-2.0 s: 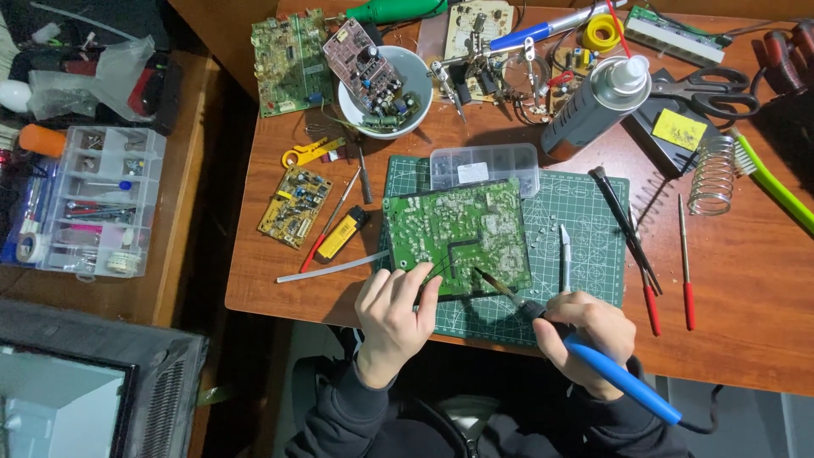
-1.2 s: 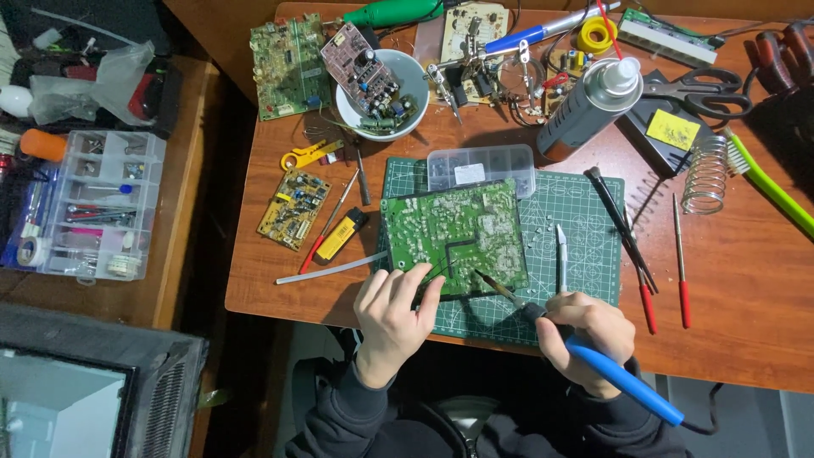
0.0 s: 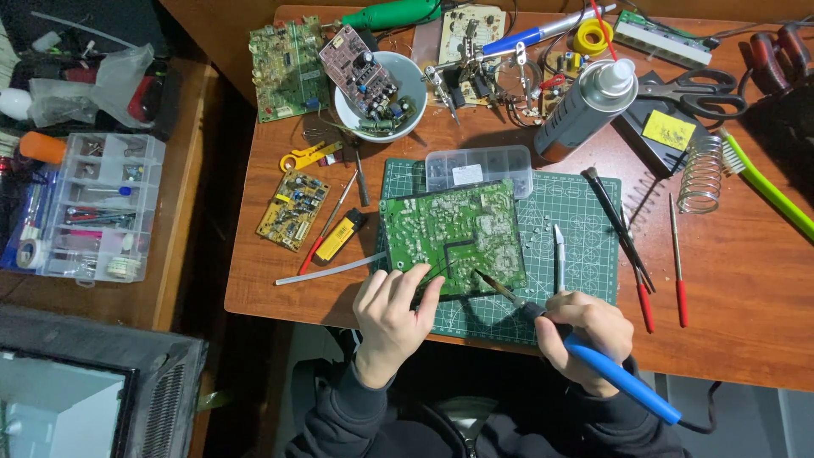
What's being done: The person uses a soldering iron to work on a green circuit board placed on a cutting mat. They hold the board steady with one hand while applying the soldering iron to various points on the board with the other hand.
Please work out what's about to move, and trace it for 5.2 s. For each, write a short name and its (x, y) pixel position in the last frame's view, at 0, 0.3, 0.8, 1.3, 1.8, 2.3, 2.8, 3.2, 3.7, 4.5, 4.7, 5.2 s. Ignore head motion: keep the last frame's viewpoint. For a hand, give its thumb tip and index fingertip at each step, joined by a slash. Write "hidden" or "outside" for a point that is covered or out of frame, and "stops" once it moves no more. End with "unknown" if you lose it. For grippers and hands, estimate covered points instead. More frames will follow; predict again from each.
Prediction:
blue-handled soldering iron: (582, 349) (590, 352) (605, 361) (652, 368) (647, 367) (646, 367) (640, 364) (639, 364) (637, 364) (636, 363) (635, 364) (638, 353)
thin piece of solder wire: (434, 274) (434, 272) (434, 272) (489, 295) (525, 301) (515, 297) (516, 295) (516, 294) (517, 296) (518, 292) (518, 293) (498, 289)
left hand: (441, 276)/(427, 269) (443, 276)/(427, 269) (444, 276)/(429, 271) (486, 316)/(484, 297) (517, 313)/(509, 308) (510, 303)/(496, 315) (513, 304)/(500, 315) (513, 305)/(498, 317) (513, 303)/(499, 319) (514, 301)/(506, 310) (512, 298)/(507, 310) (486, 301)/(488, 294)
right hand: (535, 318)/(547, 322) (552, 320)/(561, 327) (570, 323)/(581, 340) (634, 331)/(633, 343) (626, 332)/(625, 344) (625, 333)/(624, 343) (618, 331)/(618, 340) (615, 332)/(616, 339) (615, 331)/(614, 338) (611, 329)/(614, 337) (612, 330)/(612, 336) (620, 320)/(622, 326)

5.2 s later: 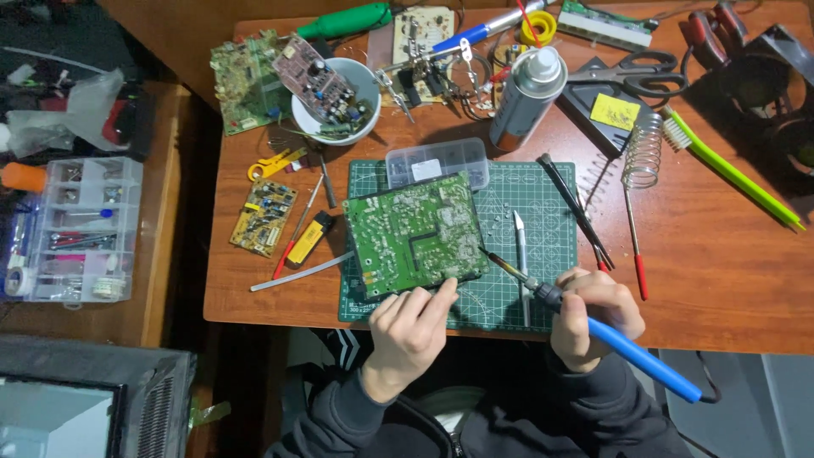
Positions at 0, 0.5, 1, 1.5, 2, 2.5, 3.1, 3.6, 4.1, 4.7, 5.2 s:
blue-handled soldering iron: (594, 326) (590, 281) (584, 282) (584, 291) (578, 279) (571, 275) (576, 252) (556, 255) (555, 256) (548, 260) (549, 260)
thin piece of solder wire: (462, 276) (430, 224) (418, 211) (421, 227) (412, 215) (424, 208) (437, 204) (434, 202) (433, 201) (429, 195) (427, 193)
left hand: (451, 289)/(452, 281) (418, 239)/(420, 229) (406, 225)/(409, 213) (407, 236)/(409, 223) (400, 229)/(403, 214) (412, 223)/(417, 205) (422, 217)/(427, 204) (420, 216)/(425, 200) (420, 215)/(424, 201) (416, 204)/(420, 194) (415, 207)/(417, 192)
right hand: (575, 295)/(579, 302) (553, 249)/(562, 260) (545, 252)/(555, 270) (550, 261)/(553, 271) (545, 263)/(552, 251) (533, 250)/(545, 243) (539, 229)/(544, 233) (518, 231)/(522, 237) (515, 232)/(520, 240) stops

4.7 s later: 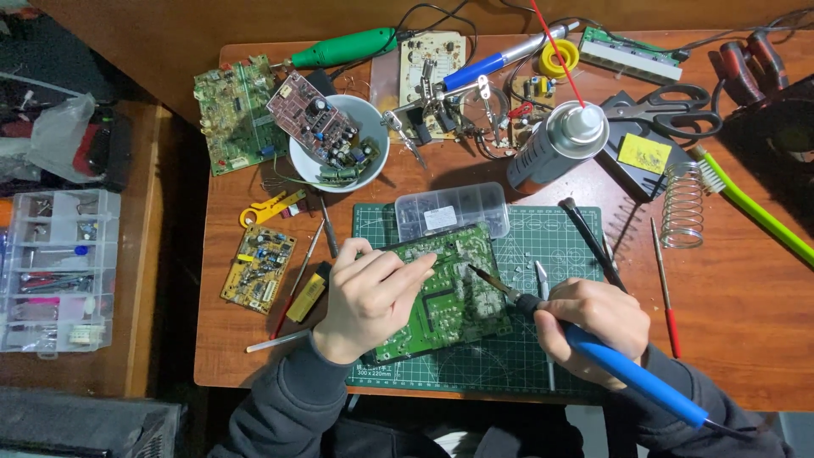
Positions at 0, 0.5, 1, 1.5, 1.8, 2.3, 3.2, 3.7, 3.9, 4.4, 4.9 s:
blue-handled soldering iron: (584, 342) (585, 343) (585, 343) (585, 341) (587, 341) (602, 347) (589, 341) (589, 342) (586, 343) (597, 349) (595, 350)
right hand: (539, 309)/(546, 318) (538, 310)/(546, 320) (539, 309)/(547, 319) (541, 308)/(549, 318) (542, 309)/(551, 319) (555, 312)/(560, 320) (540, 311)/(547, 312) (543, 310)/(551, 316) (541, 310)/(548, 316) (548, 316)/(553, 322) (549, 317)/(554, 321)

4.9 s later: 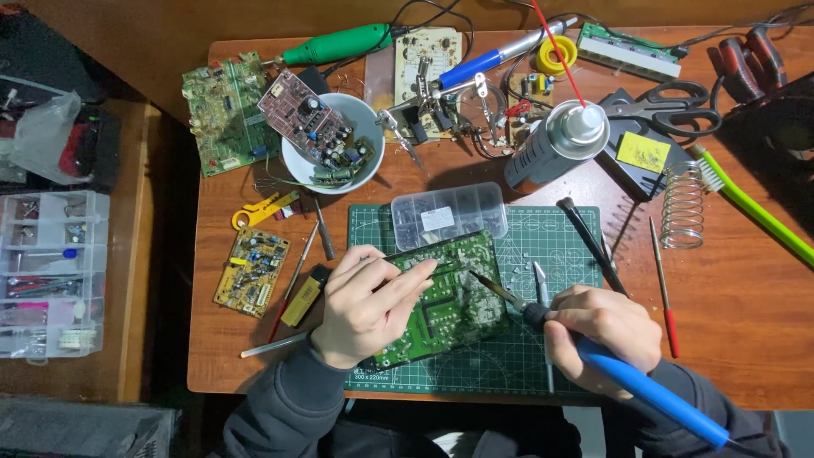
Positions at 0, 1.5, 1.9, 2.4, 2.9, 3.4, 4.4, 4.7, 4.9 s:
blue-handled soldering iron: (595, 356) (605, 367) (604, 372) (597, 372) (610, 365) (605, 366) (612, 375) (601, 378) (586, 381)
left hand: (428, 282)/(431, 263) (429, 282)/(430, 264) (430, 283)/(431, 264) (430, 283)/(431, 265) (431, 281)/(434, 263) (432, 285)/(433, 268) (432, 296)/(438, 279) (432, 294)/(437, 277) (431, 287)/(433, 268)
right hand: (549, 322)/(554, 326) (558, 329)/(562, 337) (549, 334)/(554, 339) (545, 333)/(552, 340) (557, 330)/(562, 335) (551, 329)/(556, 337) (572, 339)/(571, 344) (563, 345)/(563, 349) (547, 353)/(552, 353)

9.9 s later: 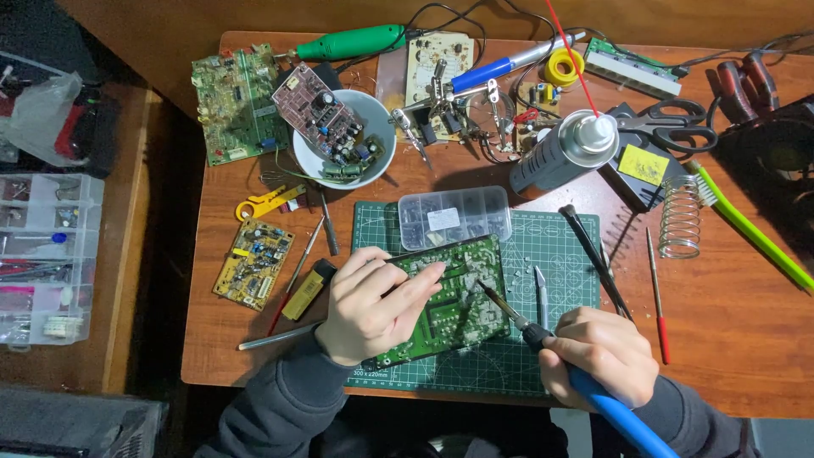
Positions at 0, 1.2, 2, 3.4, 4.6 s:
blue-handled soldering iron: (579, 377) (603, 391) (616, 373) (608, 354) (605, 367)
thin piece of solder wire: (450, 267) (450, 266) (441, 259) stops
left hand: (437, 285)/(439, 266) (435, 282)/(438, 265) (426, 271)/(431, 253) (424, 263)/(433, 251) (423, 260)/(433, 248)
right hand: (544, 350)/(546, 344) (576, 368)/(577, 366) (573, 324)/(579, 346) (559, 311)/(560, 323) (552, 327)/(556, 333)

